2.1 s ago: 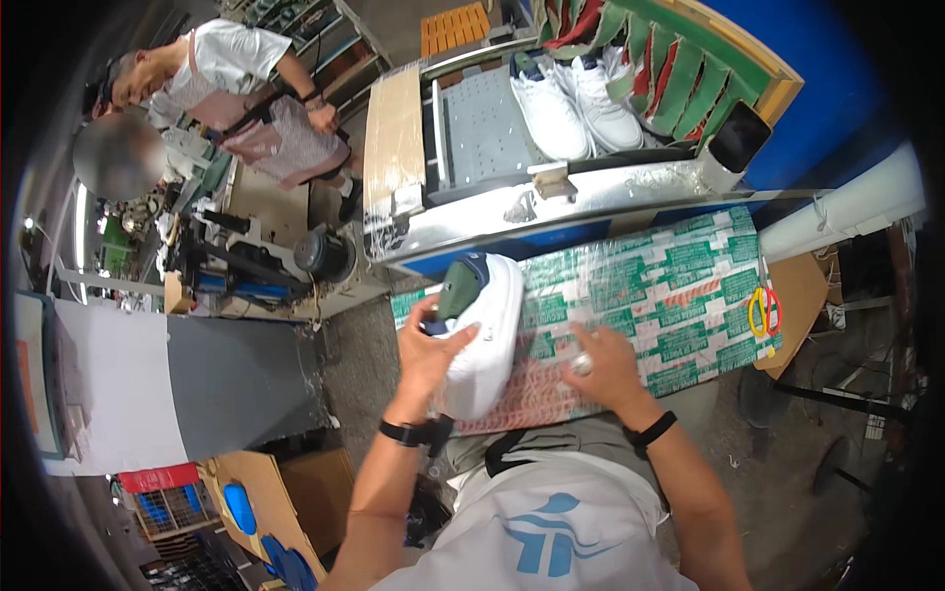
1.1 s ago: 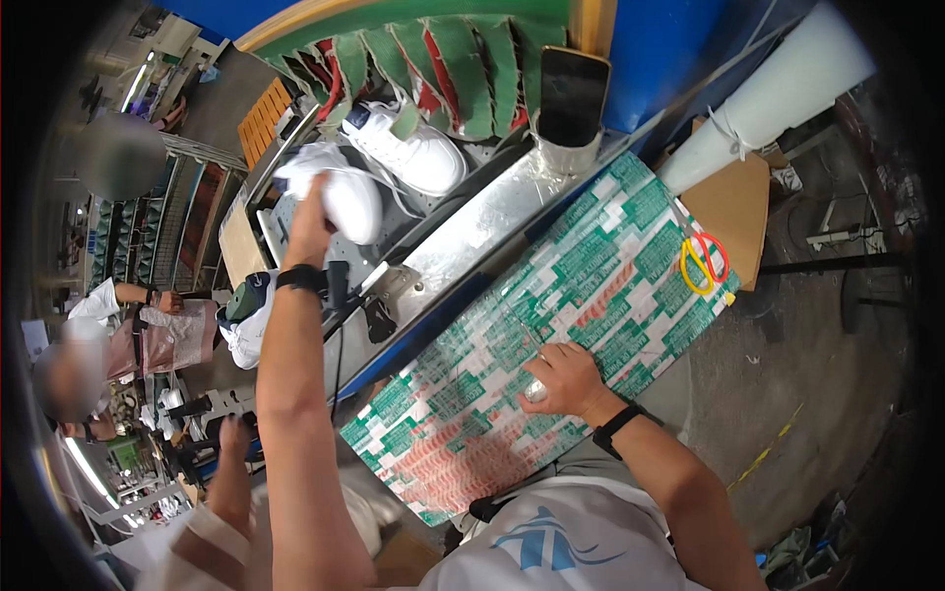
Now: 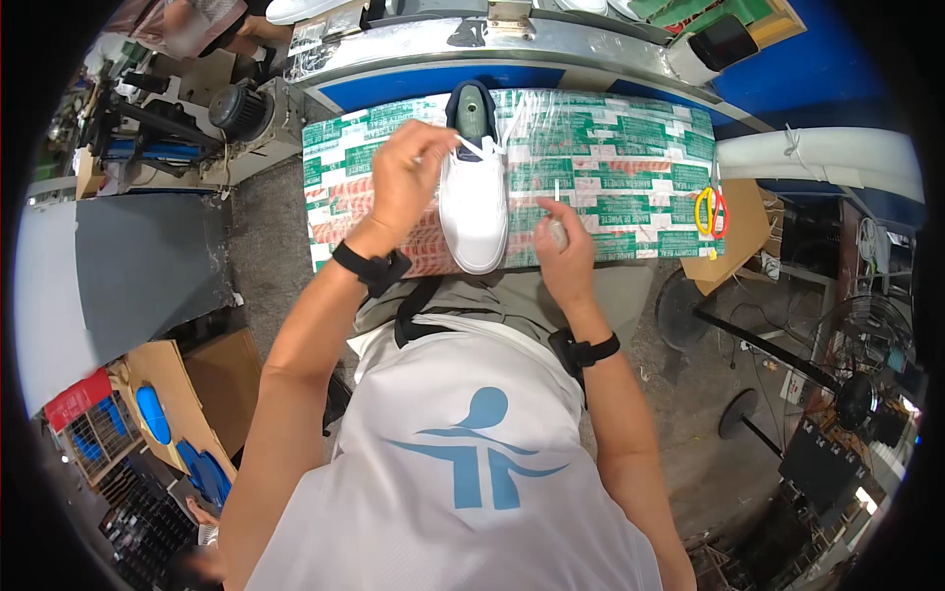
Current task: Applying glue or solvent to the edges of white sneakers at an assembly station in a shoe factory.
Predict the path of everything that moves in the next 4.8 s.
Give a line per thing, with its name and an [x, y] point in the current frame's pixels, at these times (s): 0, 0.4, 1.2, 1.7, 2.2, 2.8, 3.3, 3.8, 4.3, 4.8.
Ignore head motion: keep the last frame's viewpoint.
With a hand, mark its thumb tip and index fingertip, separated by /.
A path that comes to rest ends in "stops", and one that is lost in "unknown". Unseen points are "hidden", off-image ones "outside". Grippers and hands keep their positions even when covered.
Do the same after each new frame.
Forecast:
hook tool with white wrapped handle: [557, 233] [516, 230] [465, 225] [463, 236] [510, 248] [549, 310] [519, 274] [514, 230] [578, 309] [508, 235]
left hand: [454, 146]/[450, 128] [471, 165]/[473, 153] [478, 119]/[471, 79] [478, 127]/[477, 86] [498, 123]/[473, 90] [473, 118]/[459, 94] [482, 119]/[461, 91] [491, 120]/[467, 92] [466, 114]/[455, 90] [488, 122]/[460, 92]
right hand: [533, 225]/[540, 199] [491, 243]/[517, 171] [436, 242]/[464, 170] [438, 247]/[460, 179] [471, 272]/[485, 210] [529, 323]/[535, 248] [498, 289]/[520, 215] [486, 243]/[504, 182] [552, 308]/[570, 245] [485, 248]/[490, 183]

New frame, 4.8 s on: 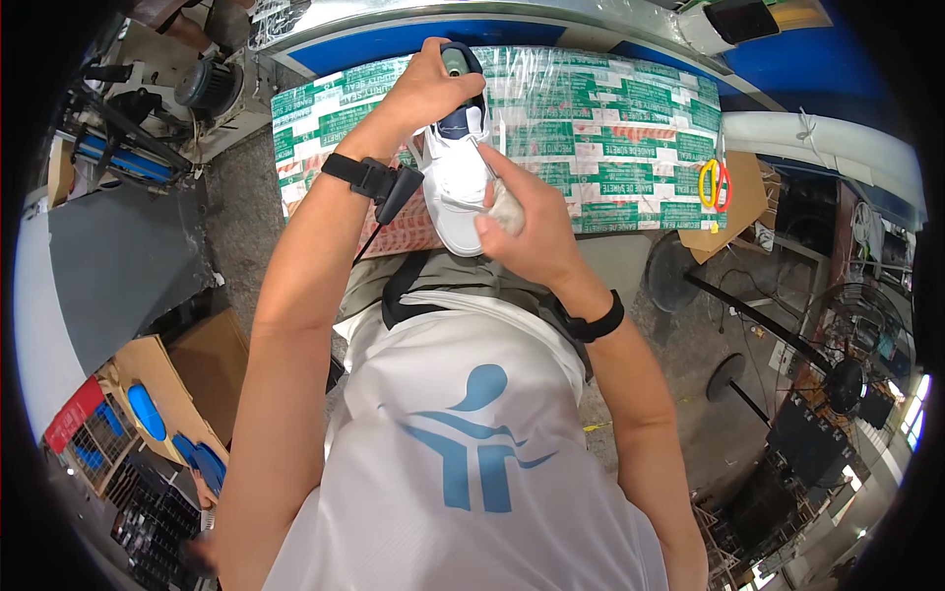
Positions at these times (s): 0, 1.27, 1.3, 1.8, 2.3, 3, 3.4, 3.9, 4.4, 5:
white sneaker on green last: [458, 154] [476, 167] [478, 166] [478, 168] [473, 164] [465, 169] [460, 170] [393, 170] outside outside
hook tool with white wrapped handle: [505, 210] [534, 287] [520, 275] [450, 273] [472, 251] [514, 247] [500, 295] [561, 183] [544, 180] [535, 184]
left hand: [479, 82]/[446, 50] [489, 91]/[452, 53] [491, 91]/[454, 53] [492, 91]/[449, 49] [498, 90]/[455, 51] [493, 97]/[456, 57] [488, 97]/[454, 59] [370, 130]/[358, 124] outside outside
right hand: [480, 225]/[484, 152] [509, 311]/[517, 210] [491, 293]/[501, 190] [432, 290]/[441, 199] [444, 256]/[464, 169] [486, 260]/[506, 174] [479, 299]/[496, 211] [541, 178]/[577, 135] [529, 178]/[547, 152] [520, 181]/[541, 163]

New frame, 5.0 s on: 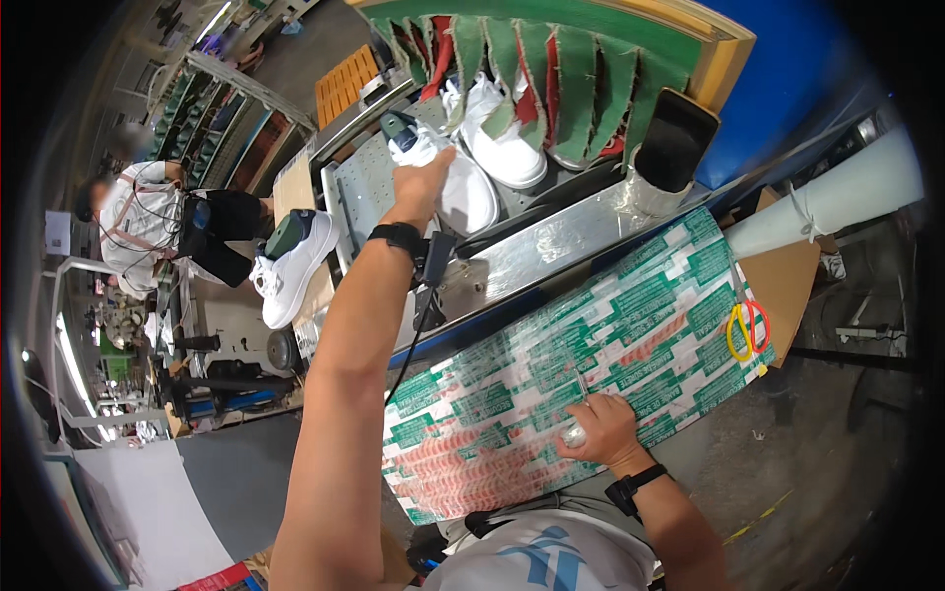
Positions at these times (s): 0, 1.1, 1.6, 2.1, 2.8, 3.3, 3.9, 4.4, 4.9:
white sneaker on green last: [447, 177] [501, 444] [489, 447] [501, 452] [493, 461] [499, 455] [500, 459] [503, 453] [505, 449]
hook tool with white wrapped handle: [573, 433] [599, 408] [517, 496] [493, 543] [550, 521] [557, 474] [555, 483] [562, 526] [523, 516]
left hand: [451, 154]/[426, 168] [483, 451]/[479, 447] [438, 397]/[408, 357] [490, 389]/[464, 345] [481, 393]/[464, 359] [488, 392]/[467, 354] [492, 390]/[466, 349] [498, 384]/[471, 348] [501, 380]/[472, 348]
right hand: [561, 434]/[573, 412] [570, 416]/[579, 387] [513, 497]/[485, 457] [487, 554]/[470, 506] [540, 528]/[516, 474] [551, 481]/[526, 430] [542, 495]/[523, 444] [551, 533]/[533, 477] [514, 518]/[492, 471]

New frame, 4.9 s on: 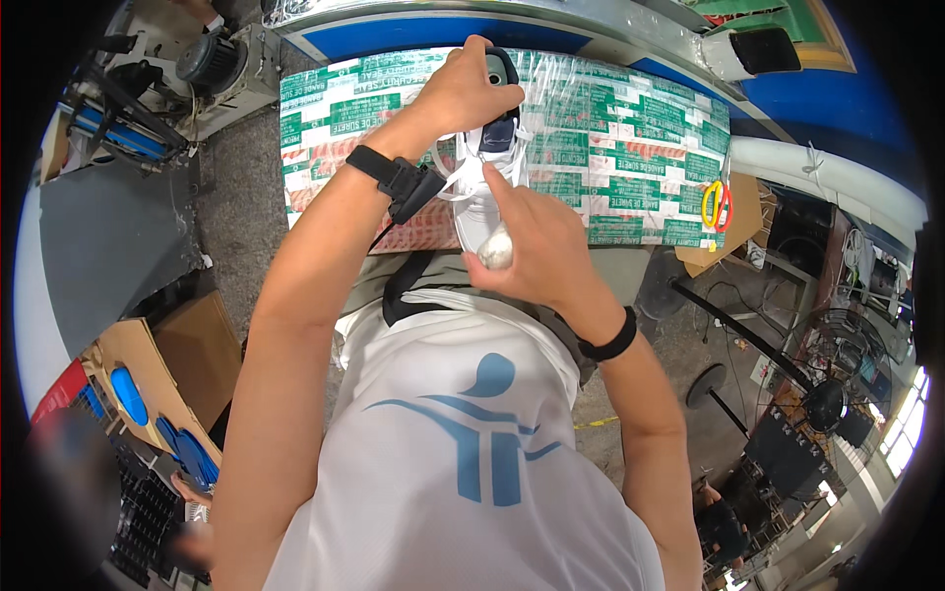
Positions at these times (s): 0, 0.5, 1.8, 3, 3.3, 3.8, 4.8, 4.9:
white sneaker on green last: [490, 160] [482, 167] [485, 167] [474, 161] [448, 143] outside hidden hidden
hook tool with white wrapped handle: [496, 248] [518, 301] [529, 311] [509, 270] [479, 233] [527, 170] stops
left hand: [510, 92]/[483, 55] [507, 94]/[487, 52] [508, 94]/[484, 51] [481, 89]/[470, 51] [420, 140]/[404, 126] outside outside outside
right hand: [470, 257]/[491, 164] [484, 312]/[496, 221] [500, 315]/[526, 228] [475, 279]/[505, 195] [453, 238]/[482, 172] [513, 170]/[533, 144] [508, 175]/[530, 157] [513, 170]/[534, 152]

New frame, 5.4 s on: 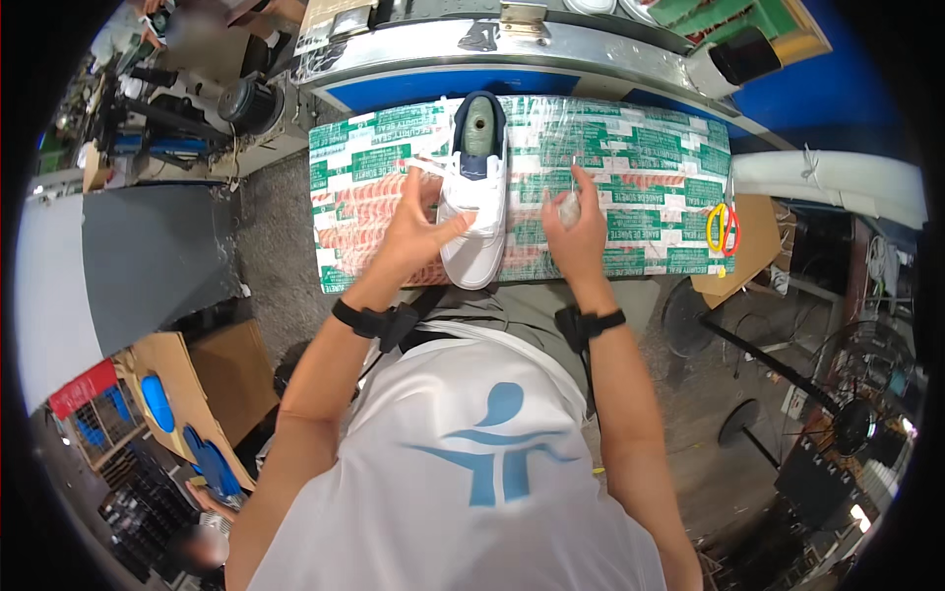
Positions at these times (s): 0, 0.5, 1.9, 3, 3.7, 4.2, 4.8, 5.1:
hook tool with white wrapped handle: [567, 207] [481, 268] [524, 261] [493, 297] [503, 308] [506, 309] [493, 285] [499, 318]
left hand: [470, 206]/[428, 164] [529, 73]/[530, 26] [491, 168]/[494, 91] [507, 171]/[502, 92] stops
right hand: [538, 213]/[570, 172] [459, 275]/[479, 191] [512, 274]/[533, 193] [468, 294]/[494, 211] [475, 317]/[494, 234] [480, 319]/[499, 236] [475, 295]/[502, 218] [476, 322]/[504, 241]

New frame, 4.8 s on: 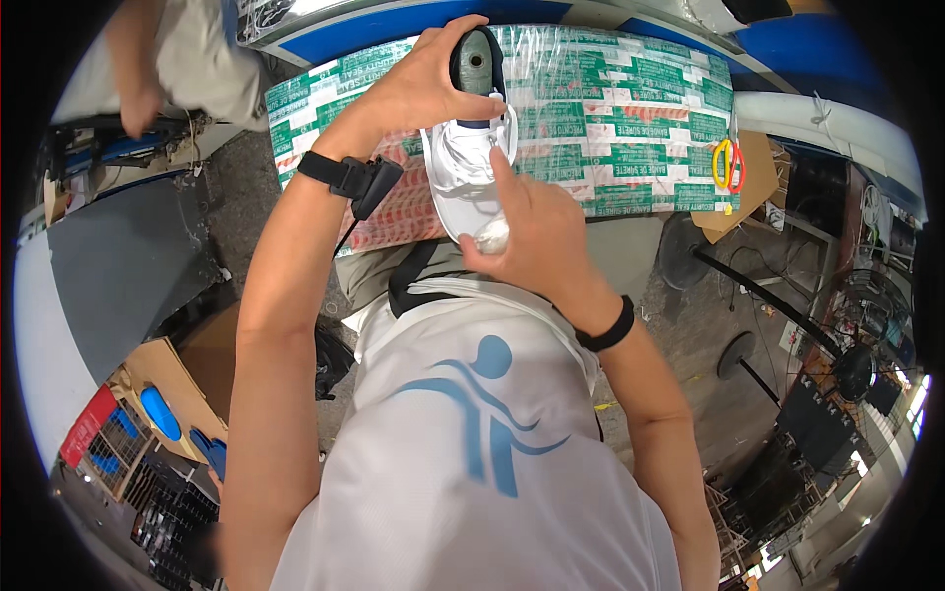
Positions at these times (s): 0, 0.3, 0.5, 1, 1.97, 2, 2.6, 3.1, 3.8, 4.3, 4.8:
white sneaker on green last: [470, 143] [468, 145] [475, 145] [462, 140] outside outside outside outside hidden hidden hidden
white sneaker on green last: hidden hidden hidden hidden outside outside outside outside [446, 149] [454, 138] [461, 143]
hook tool with white wrapped handle: [492, 235] [504, 272] [498, 238] [530, 245] [547, 153] [549, 153] [550, 163] [551, 155] [562, 154] [449, 222] [423, 271]
left hand: [492, 106]/[484, 23] [490, 110]/[484, 23] [496, 110]/[490, 24] [460, 108]/[458, 18] outside outside outside unknown
right hand: [471, 248]/[497, 159] [477, 278]/[501, 185] [475, 247]/[498, 158] [486, 259]/[495, 191] [532, 154]/[540, 124] [534, 155]/[542, 127] [535, 164]/[545, 137] [535, 154]/[544, 131] [542, 155]/[563, 117] [437, 223]/[446, 141] [404, 298]/[393, 218]

